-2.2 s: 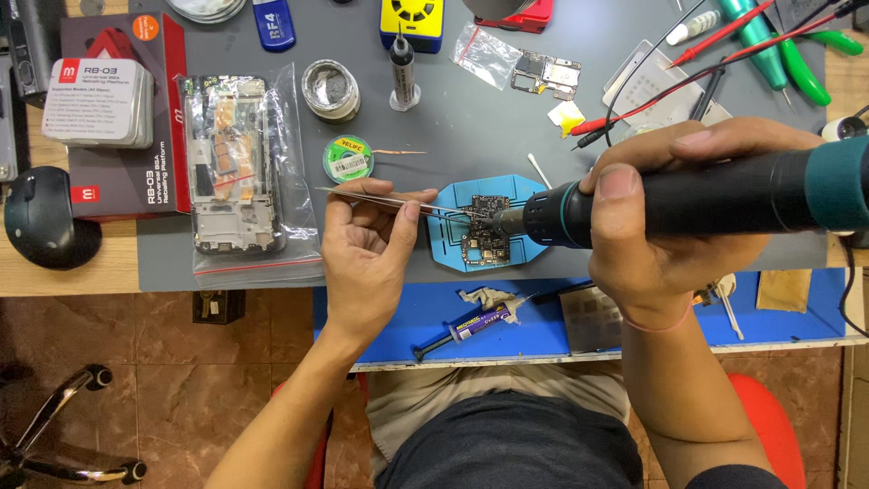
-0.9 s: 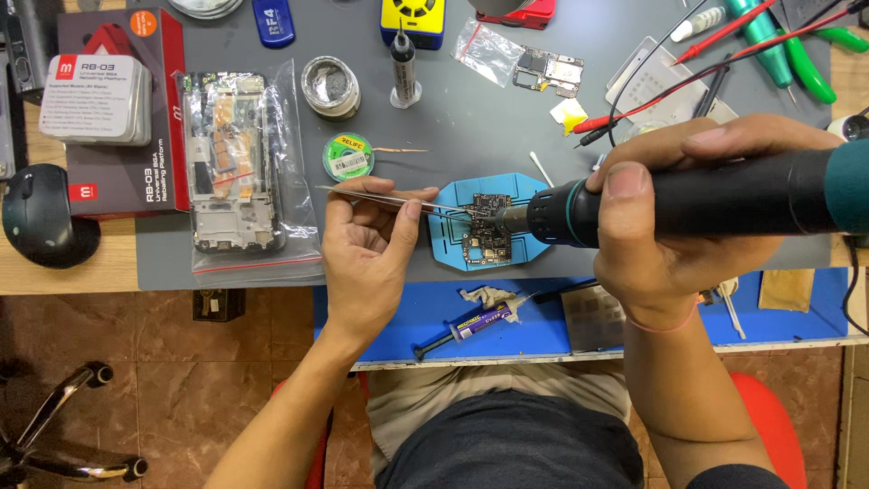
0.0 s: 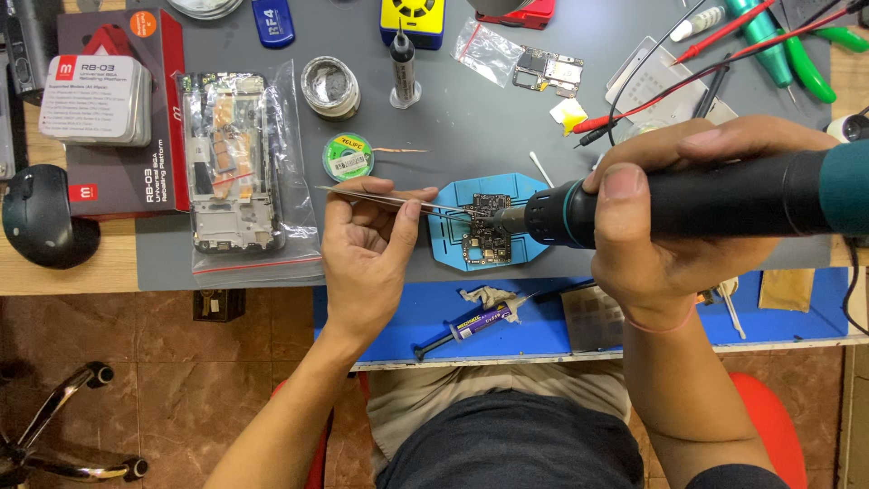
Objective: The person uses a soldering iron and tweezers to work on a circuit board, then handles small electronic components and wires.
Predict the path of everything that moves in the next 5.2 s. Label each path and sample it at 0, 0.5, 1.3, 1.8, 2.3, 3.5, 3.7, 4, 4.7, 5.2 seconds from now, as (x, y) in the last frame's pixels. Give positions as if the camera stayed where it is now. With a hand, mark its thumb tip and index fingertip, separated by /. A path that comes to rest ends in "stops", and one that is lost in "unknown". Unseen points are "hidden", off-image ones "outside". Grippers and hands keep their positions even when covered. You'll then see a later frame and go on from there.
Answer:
left hand: (412, 207)/(390, 193) (409, 207)/(387, 195) (406, 210)/(381, 198) (408, 210)/(384, 195) (408, 210)/(384, 192) (395, 202)/(383, 196) (396, 203)/(384, 194) (403, 204)/(391, 195) stops

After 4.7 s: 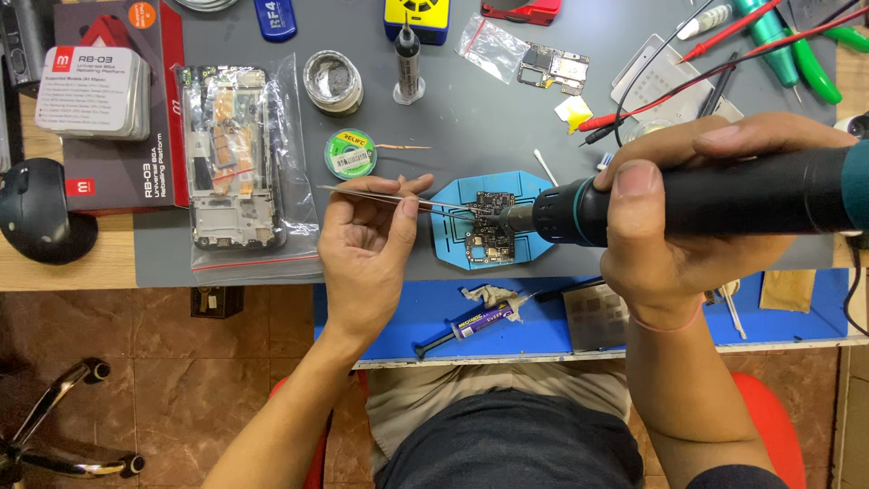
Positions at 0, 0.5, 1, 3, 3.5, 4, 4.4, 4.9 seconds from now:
straight metal tweezers: (395, 200) (395, 200) (396, 200) (361, 186) (357, 181) (378, 191) (532, 246) (619, 216)
left hand: (412, 203)/(398, 192) (411, 204)/(399, 192) (412, 204)/(398, 192) (378, 195)/(363, 191) (378, 190)/(361, 181) (391, 206)/(375, 196) (540, 324)/(557, 325) (511, 272)/(484, 173)
right hand: (638, 154)/(724, 144) (638, 155)/(722, 145) (636, 153)/(724, 142) outside unknown

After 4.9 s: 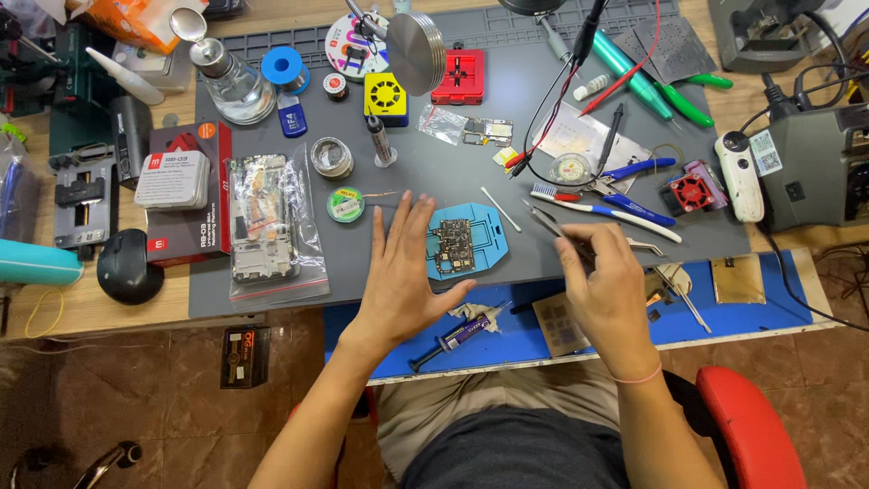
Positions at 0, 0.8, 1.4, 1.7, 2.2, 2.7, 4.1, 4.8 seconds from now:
straight metal tweezers: (559, 231) (535, 213) (545, 215) stops
blue circuit board holder: (462, 242) (452, 239) (445, 230) stops
small red fan with purple battery: (694, 190) (694, 190) (694, 190) (698, 190) (693, 188) (500, 222) (445, 221) (445, 221)
left hand: (473, 280)/(434, 201) (462, 276)/(419, 210) (458, 269)/(418, 212) (458, 269)/(421, 210) (456, 266)/(418, 211) stops
right hand: (563, 239)/(567, 228) (534, 220)/(530, 205) (642, 91)/(640, 69) (666, 197)/(720, 164) (663, 198)/(713, 166) (489, 251)/(493, 184) (501, 234)/(508, 197) (548, 270)/(550, 259)

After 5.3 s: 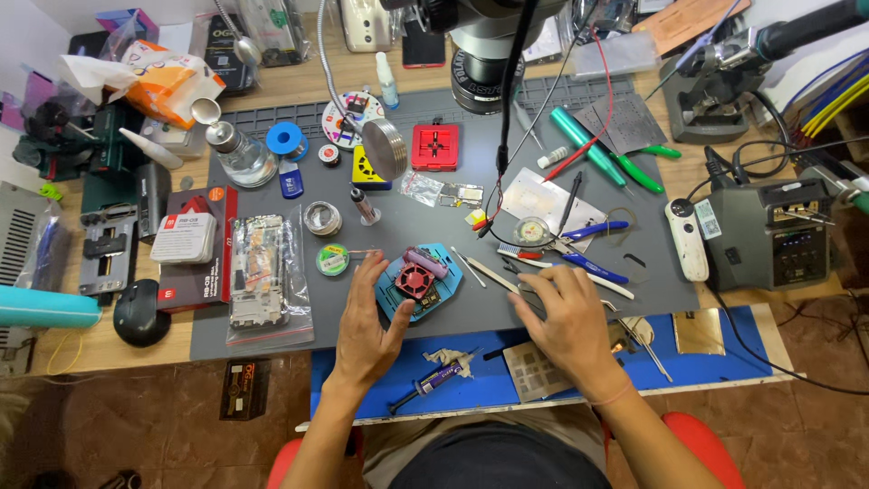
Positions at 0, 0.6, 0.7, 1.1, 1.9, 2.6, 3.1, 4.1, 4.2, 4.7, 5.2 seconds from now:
left hand: (413, 302)/(387, 261) (394, 292)/(386, 259) (392, 290)/(386, 260) (387, 292)/(386, 264) (390, 293)/(386, 266) (392, 299)/(379, 273) (384, 299)/(375, 273) (391, 300)/(380, 274) (391, 301)/(380, 275) (396, 300)/(383, 273) (400, 302)/(384, 275)
right hand: (514, 292)/(523, 281) (531, 279)/(537, 271) (505, 306)/(524, 312) (507, 301)/(530, 319) (509, 304)/(501, 285) (508, 306)/(502, 297) (500, 322)/(494, 313) (486, 342)/(498, 339) (490, 331)/(509, 332) stops

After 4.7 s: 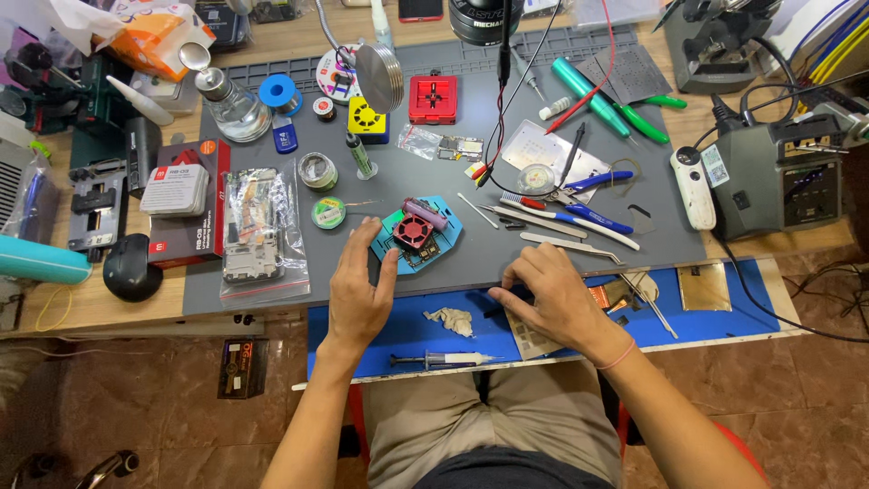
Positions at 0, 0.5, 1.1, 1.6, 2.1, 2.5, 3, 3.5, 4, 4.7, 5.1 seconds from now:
left hand: (394, 251)/(380, 225) (397, 254)/(381, 227) (402, 256)/(383, 226) (402, 259)/(384, 225) (409, 263)/(385, 226) (411, 265)/(385, 227) (423, 265)/(388, 224) (421, 270)/(387, 224) (418, 267)/(389, 224) stops
right hand: (490, 289)/(512, 288) (491, 290)/(511, 289) (494, 293)/(509, 290) (494, 295)/(511, 290) (494, 296)/(510, 291) (493, 295)/(508, 292) (488, 290)/(505, 288) (399, 246)/(418, 188) (410, 243)/(424, 189) (411, 241)/(421, 187) (407, 246)/(416, 190)

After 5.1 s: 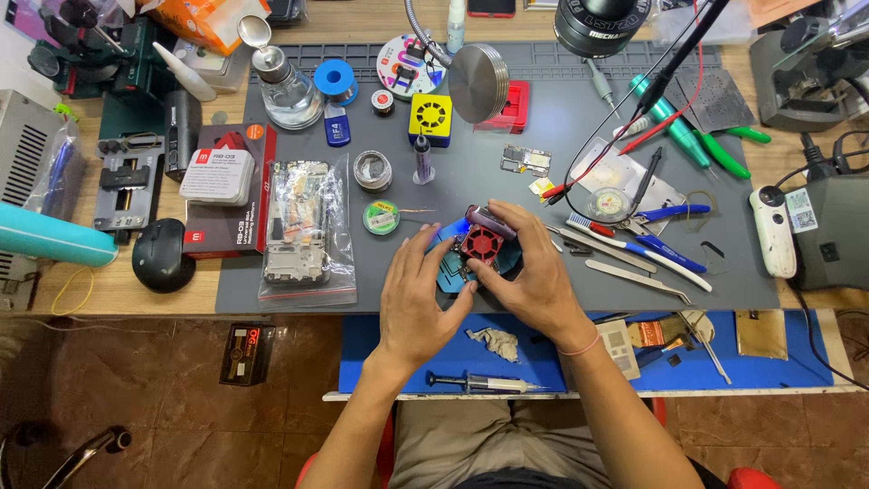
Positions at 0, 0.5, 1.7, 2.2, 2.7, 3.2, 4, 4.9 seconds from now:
black power cable with clip leads: (653, 91) (653, 91) (653, 91) (653, 91) (653, 91) (653, 91) outside (683, 98)
left hand: (472, 284)/(452, 241) (472, 284)/(452, 239) (471, 285)/(452, 239) (471, 285)/(452, 239) (471, 285)/(452, 240) (471, 286)/(453, 239) (473, 284)/(450, 234) (455, 268)/(450, 236)
right hand: (470, 264)/(489, 206) (473, 262)/(492, 206) (466, 267)/(489, 210) (468, 265)/(492, 211) (471, 263)/(493, 212) (475, 264)/(491, 222) (805, 84)/(797, 70) (656, 195)/(652, 195)

